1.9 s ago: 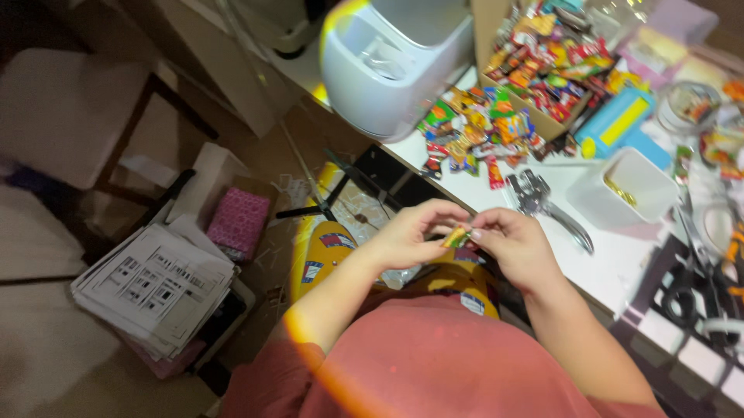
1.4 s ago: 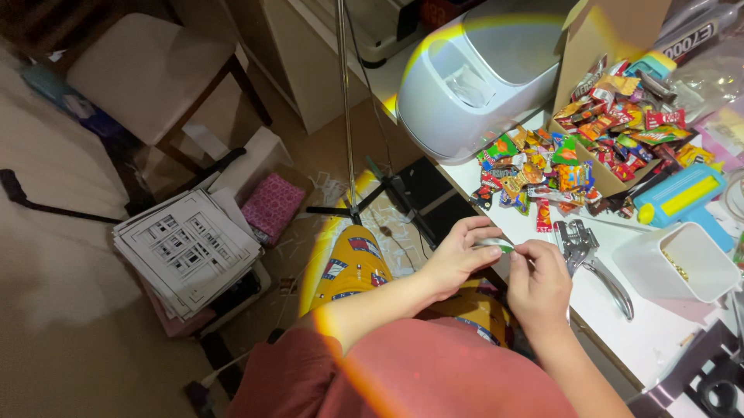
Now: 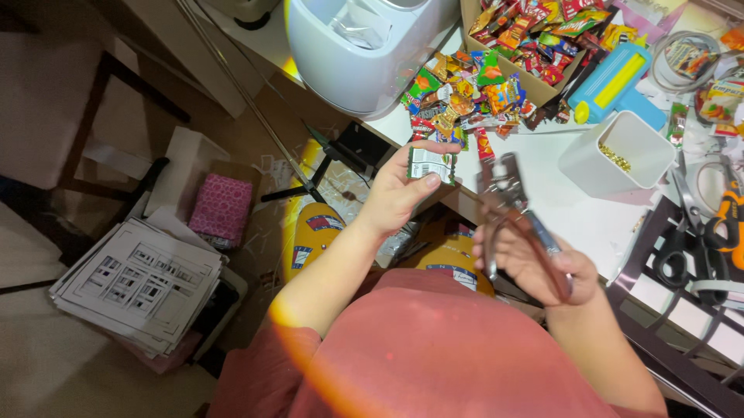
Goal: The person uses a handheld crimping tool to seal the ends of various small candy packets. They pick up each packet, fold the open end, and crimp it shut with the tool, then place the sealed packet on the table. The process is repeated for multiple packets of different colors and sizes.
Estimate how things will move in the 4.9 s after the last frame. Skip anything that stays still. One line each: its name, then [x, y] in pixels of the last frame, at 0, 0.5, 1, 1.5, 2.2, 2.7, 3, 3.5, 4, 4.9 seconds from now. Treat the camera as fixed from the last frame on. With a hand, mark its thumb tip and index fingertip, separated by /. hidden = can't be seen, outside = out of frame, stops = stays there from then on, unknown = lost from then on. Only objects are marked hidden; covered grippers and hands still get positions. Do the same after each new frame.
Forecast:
green candy packet: [431, 165] [426, 171] [431, 176] [428, 178] [444, 161] [466, 167] [458, 159] [462, 168] [448, 176] [427, 143]
metal crimping pliers: [511, 215] [466, 232] [467, 235] [465, 237] [453, 224] [463, 220] [457, 216] [461, 218] [466, 236] [528, 209]
left hand: [441, 178]/[444, 148] [436, 189]/[447, 162] [437, 191]/[452, 176] [429, 193]/[450, 181] [475, 228]/[455, 189] [484, 236]/[465, 200] [479, 225]/[457, 192] [478, 233]/[458, 202] [452, 185]/[461, 156] [436, 159]/[430, 125]
right hand: [555, 264]/[488, 212] [527, 283]/[455, 250] [540, 275]/[463, 254] [537, 275]/[469, 258] [465, 276]/[448, 219] [457, 277]/[447, 265] [445, 270]/[438, 254] [451, 269]/[443, 274] [477, 291]/[446, 250] [521, 256]/[550, 200]

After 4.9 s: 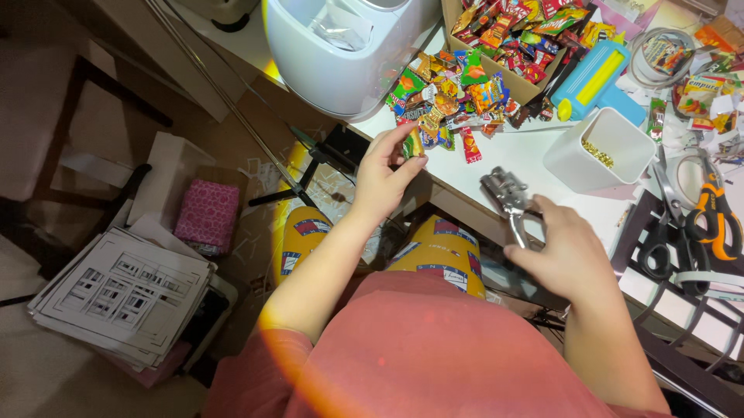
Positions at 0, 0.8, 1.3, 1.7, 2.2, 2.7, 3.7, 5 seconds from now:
green candy packet: [412, 143] [430, 114] [441, 95] stops
metal crimping pliers: [514, 207] [521, 189] stops
red-orange KitKat packet: [498, 30] [498, 30] [498, 30] [498, 30] [505, 27] [543, 21] [458, 190] [452, 202]
left hand: [421, 158]/[414, 124] [453, 118]/[443, 83] [437, 168]/[417, 135] [435, 190]/[420, 156] [430, 173]/[413, 137] [426, 181]/[416, 151] [455, 204]/[457, 174] [454, 207]/[459, 193]
right hand: [509, 253]/[535, 197] [508, 219]/[535, 183] [514, 133]/[511, 115] [488, 51]/[485, 39] [483, 43]/[489, 36] [533, 52]/[534, 39] [504, 225]/[495, 202] [451, 245]/[446, 237]

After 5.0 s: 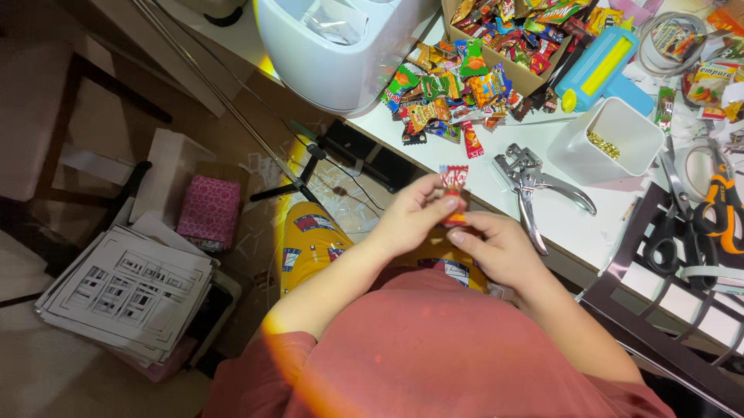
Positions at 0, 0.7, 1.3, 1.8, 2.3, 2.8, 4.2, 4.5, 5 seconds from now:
metal crimping pliers: [530, 182] [533, 185] [553, 191] [477, 223] [460, 226] [463, 221] [467, 209] [459, 209] [476, 208]
red-orange KitKat packet: [453, 195] [430, 189] [417, 188] [405, 161] [407, 159] [422, 171] [422, 197] [432, 205] [432, 200]
left hand: [455, 200]/[461, 185] [437, 190]/[438, 182] [423, 167]/[415, 181] [410, 169]/[411, 132] [416, 168]/[404, 123] [431, 182]/[427, 138] [447, 198]/[432, 182] [448, 199]/[444, 189] [453, 200]/[443, 183]
right hand: [453, 239]/[447, 230] [518, 239]/[552, 174] [548, 242]/[556, 178] [527, 280]/[459, 231] [523, 286]/[456, 248] [531, 283]/[456, 243] [556, 250]/[445, 214] [528, 259]/[450, 213] [573, 241]/[454, 221]

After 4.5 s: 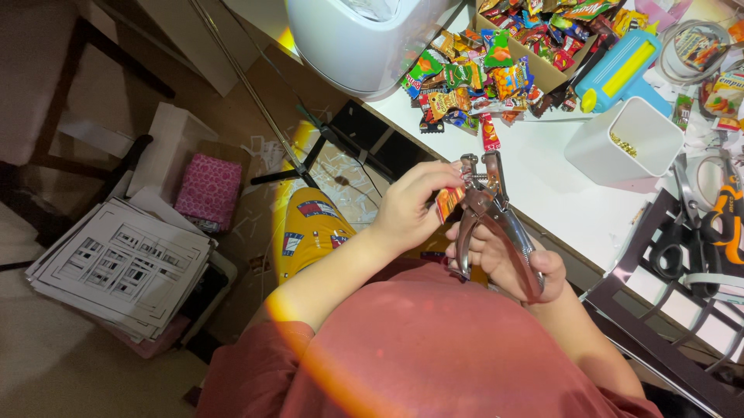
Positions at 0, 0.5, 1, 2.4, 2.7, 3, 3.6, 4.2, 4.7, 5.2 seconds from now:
metal crimping pliers: [485, 203] [505, 203] [504, 203] [505, 214] [502, 213] [503, 214] [504, 220] [504, 214] stops
red-orange KitKat packet: [450, 199] [451, 193] [458, 199] [443, 178] [449, 176] [451, 169] [453, 170] [444, 171] [458, 199] [457, 200]
left hand: [466, 194]/[462, 183] [472, 195]/[463, 178] [476, 198]/[470, 183] [459, 191]/[454, 162] [464, 194]/[463, 158] [463, 186]/[464, 152] [468, 191]/[465, 158] [465, 184]/[456, 156] [476, 201]/[467, 190] [477, 200]/[469, 187]
right hand: [543, 259]/[464, 208] [591, 243]/[469, 216] [575, 260]/[468, 206] [589, 266]/[470, 222] [588, 266]/[468, 220] [590, 269]/[469, 223] [573, 264]/[469, 221] [581, 267]/[467, 220] [568, 283]/[470, 210] [579, 269]/[475, 212]

